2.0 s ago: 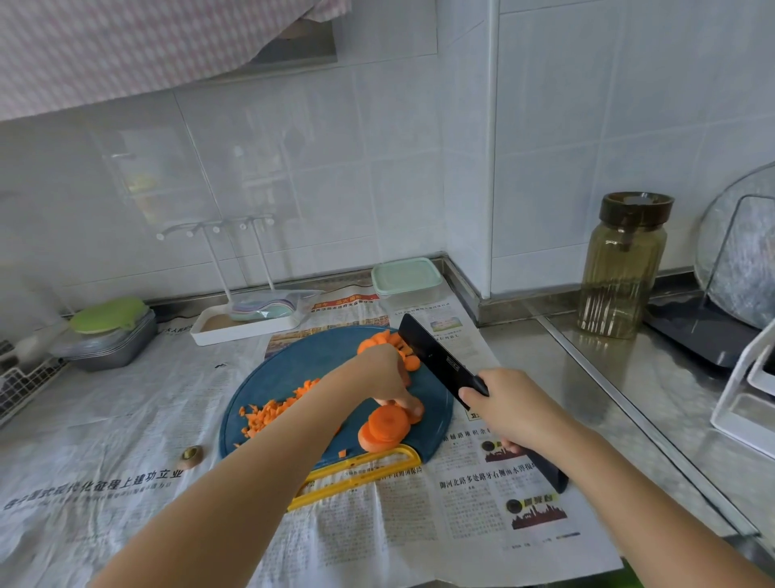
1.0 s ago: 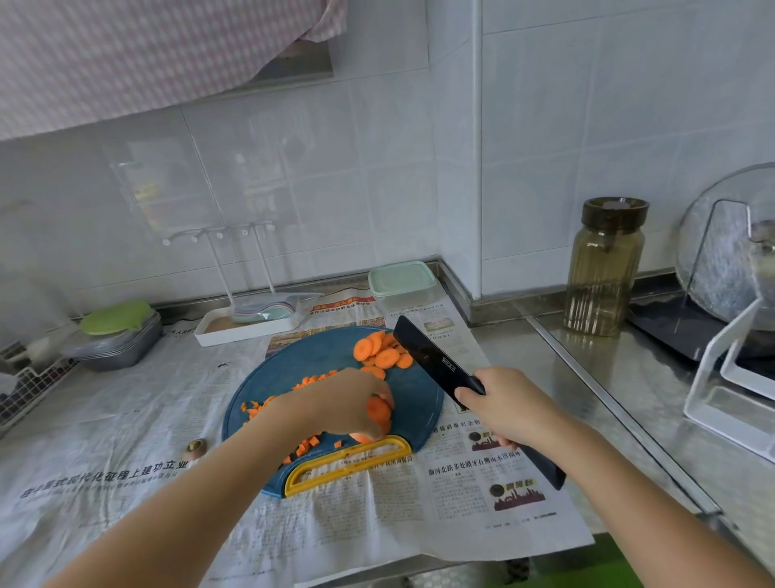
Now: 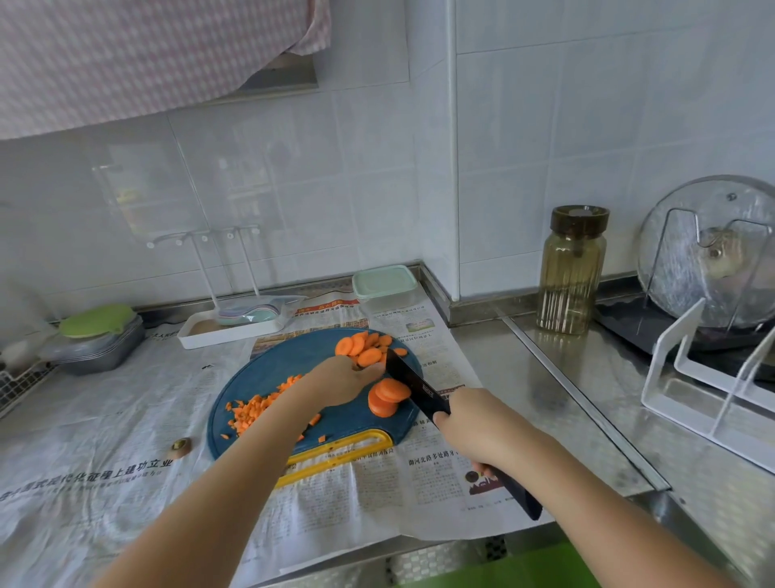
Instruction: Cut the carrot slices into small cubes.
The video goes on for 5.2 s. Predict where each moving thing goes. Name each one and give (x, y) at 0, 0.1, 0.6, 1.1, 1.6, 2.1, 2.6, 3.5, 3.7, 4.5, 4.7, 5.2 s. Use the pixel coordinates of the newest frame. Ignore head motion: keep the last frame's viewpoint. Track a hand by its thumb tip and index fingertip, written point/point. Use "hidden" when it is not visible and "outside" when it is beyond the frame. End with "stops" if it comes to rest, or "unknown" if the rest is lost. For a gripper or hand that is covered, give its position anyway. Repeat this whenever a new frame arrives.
black kitchen knife: (451, 422) (446, 422) (443, 423) (444, 421) (443, 423) (439, 428) (443, 426) (437, 420) stops
round carrot slice: (394, 389) (392, 390) (390, 396) (389, 395) (388, 394) (388, 391) (390, 399) (385, 400) stops
left hand: (384, 361)/(370, 364) (391, 380)/(375, 364) (396, 410)/(388, 369) (392, 403)/(398, 384) (382, 376)/(381, 380) (396, 402)/(384, 387) (386, 394)/(369, 386) (397, 396)/(383, 372) (399, 404)/(390, 376) (386, 395)/(368, 370) (387, 405)/(382, 369) (387, 419)/(392, 396)
right hand: (440, 406)/(445, 414) (435, 408)/(446, 416) (431, 413)/(443, 416) (433, 412)/(445, 411) (431, 413)/(446, 422) (436, 425)/(439, 425) (434, 417)/(442, 429) (427, 410)/(437, 423) stops

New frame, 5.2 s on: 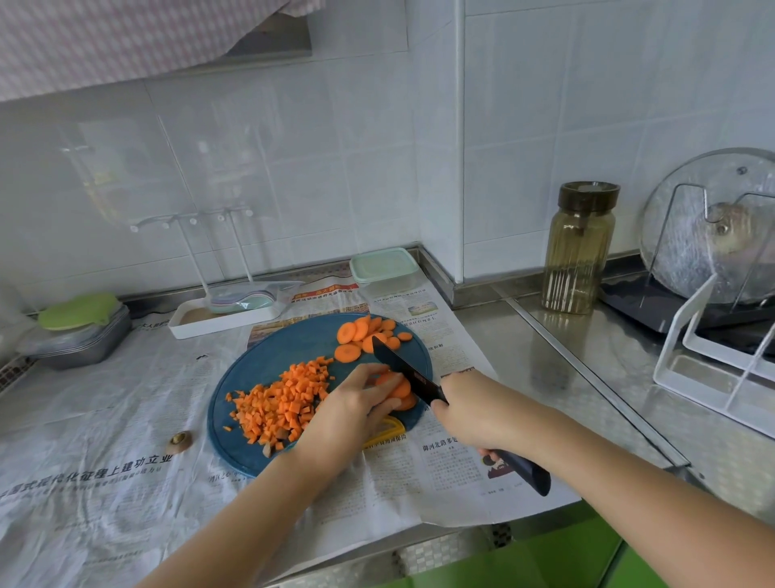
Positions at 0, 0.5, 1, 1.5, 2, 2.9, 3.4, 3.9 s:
black kitchen knife: (447, 404) (460, 392) (456, 398) (456, 395) (447, 408) (457, 396) stops
right hand: (436, 395)/(449, 408) (442, 379)/(459, 392) (442, 388)/(456, 402) (444, 387)/(464, 402) (446, 399)/(456, 421) (441, 386)/(462, 409) (436, 380)/(462, 405) (443, 387)/(463, 409)

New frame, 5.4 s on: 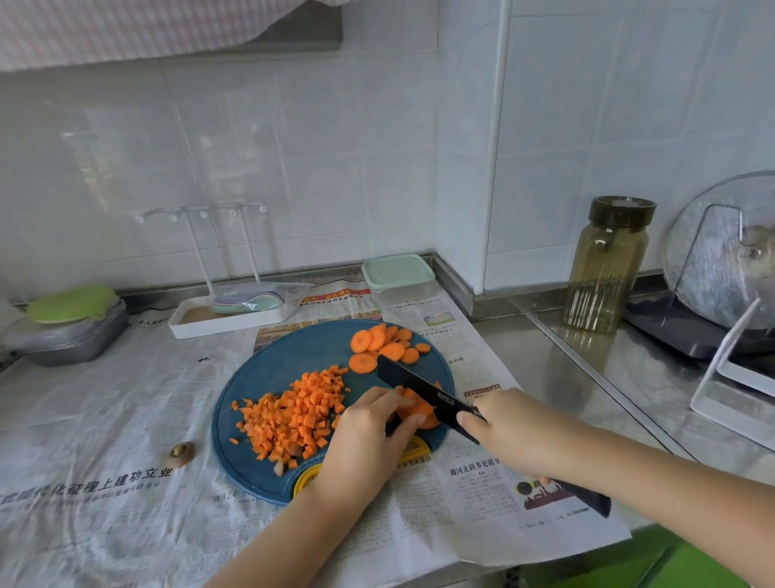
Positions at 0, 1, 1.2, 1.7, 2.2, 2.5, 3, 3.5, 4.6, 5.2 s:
black kitchen knife: (473, 424) (483, 418) (481, 416) (468, 428) (471, 423) (473, 420) (476, 414) (475, 413) (455, 421) (456, 416)
right hand: (459, 406)/(484, 434) (461, 402)/(483, 427) (459, 403)/(482, 422) (445, 413)/(477, 442) (455, 415)/(478, 436) (453, 409)/(480, 431) (454, 400)/(481, 423) (452, 400)/(477, 419) (437, 408)/(466, 430) (439, 409)/(462, 430)

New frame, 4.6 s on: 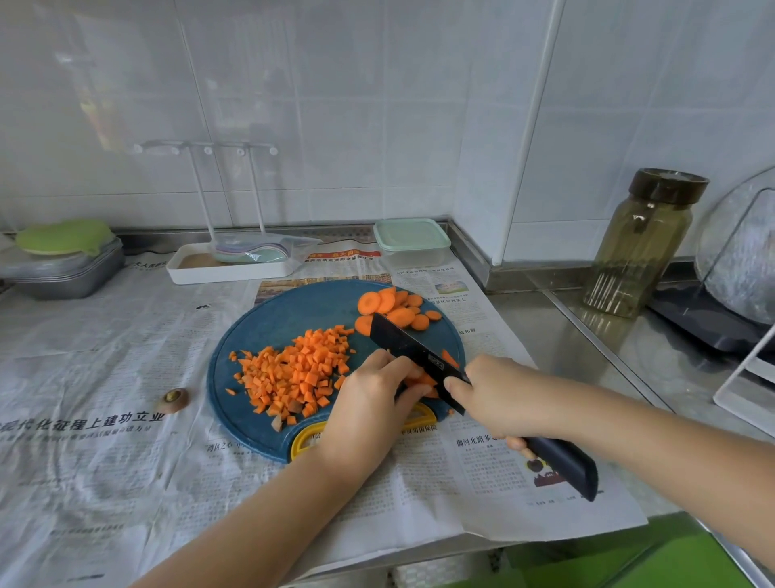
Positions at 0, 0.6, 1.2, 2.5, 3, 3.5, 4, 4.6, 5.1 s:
black kitchen knife: (466, 392) (468, 387) (460, 380) (484, 384) (478, 381) (460, 388) (453, 391) (485, 367) (485, 382)
left hand: (426, 390)/(426, 378) (427, 390)/(423, 378) (429, 391)/(424, 377) (422, 396)/(422, 382) (420, 393)/(420, 378) (412, 387)/(411, 377) (416, 392)/(415, 377) (408, 389)/(410, 377) (402, 419)/(412, 396)
right hand: (449, 377)/(477, 402) (450, 378)/(474, 402) (440, 371)/(464, 394) (461, 369)/(488, 393) (456, 369)/(485, 392) (442, 377)/(464, 400) (433, 377)/(458, 405) (466, 355)/(495, 382) (462, 367)/(491, 396)

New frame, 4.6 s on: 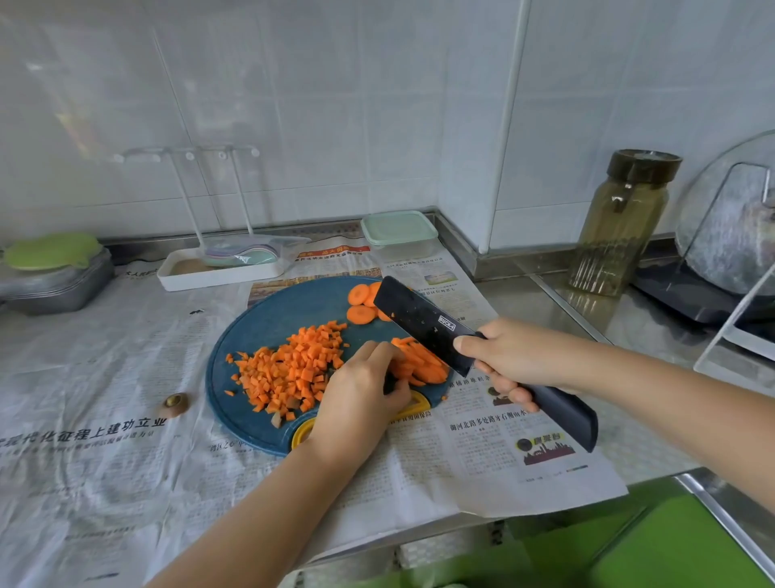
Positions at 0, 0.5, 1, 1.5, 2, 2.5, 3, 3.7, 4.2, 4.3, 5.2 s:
black kitchen knife: (473, 353) (474, 367) (479, 364) (488, 357) (487, 356) (472, 374) (482, 356) (474, 374) (468, 372) stops
left hand: (401, 379)/(403, 367) (397, 409)/(405, 386) (429, 391)/(426, 376) (426, 368)/(414, 362) (417, 357)/(415, 341) (409, 391)/(418, 373) (414, 385)/(414, 364) (405, 380)/(415, 378) (403, 377)/(416, 372) stops
right hand: (455, 343)/(483, 367) (451, 355)/(480, 381) (457, 351)/(488, 378) (464, 345)/(495, 375) (462, 344)/(489, 374) (449, 359)/(478, 387) (460, 343)/(486, 369) (450, 362)/(480, 386) (443, 361)/(469, 381) (443, 364)/(470, 385) (443, 367)/(475, 392)

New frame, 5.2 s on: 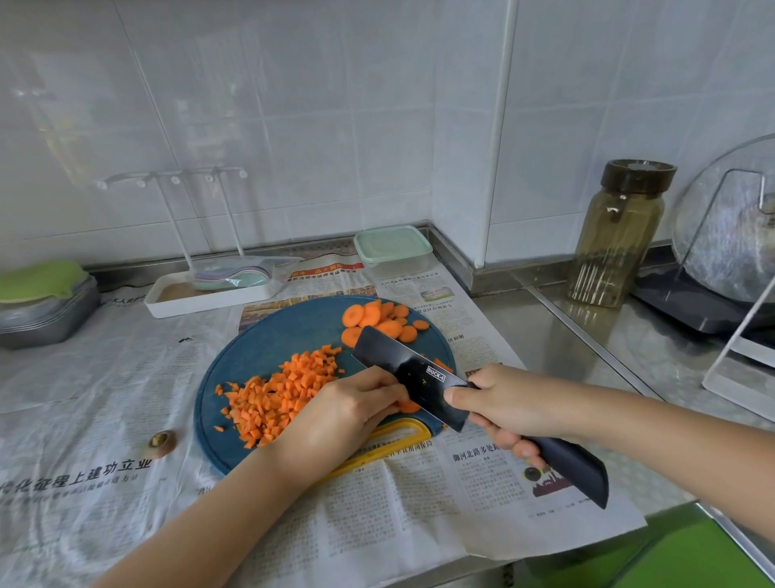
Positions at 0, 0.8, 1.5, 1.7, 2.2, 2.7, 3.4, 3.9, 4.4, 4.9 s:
black kitchen knife: (469, 404) (444, 409) (453, 404) (463, 385) (504, 346) (529, 354) (524, 346) (554, 355) (539, 356) (539, 356)
stack of carrot slices: (419, 390) (419, 390) (419, 390) (419, 390) (419, 390) (419, 390) (419, 390) (419, 390) (428, 388) (431, 381)
thin carrot strip: hidden hidden hidden hidden (410, 359) (411, 350) (383, 351) (441, 356) hidden hidden
left hand: (404, 408)/(416, 396) (398, 405)/(407, 399) (400, 407)/(410, 400) (406, 402)/(412, 402) (401, 348)/(396, 348) (403, 340)/(404, 348) (375, 354)/(378, 346) (426, 337)/(446, 347) (455, 407)/(468, 353) (453, 394)/(461, 345)
right hand: (443, 394)/(478, 420) (420, 396)/(447, 417) (433, 398)/(465, 420) (440, 376)/(475, 401) (481, 340)/(511, 368) (501, 344)/(533, 371) (496, 337)/(528, 364) (526, 342)/(560, 380) (515, 348)/(543, 372) (515, 345)/(543, 372)

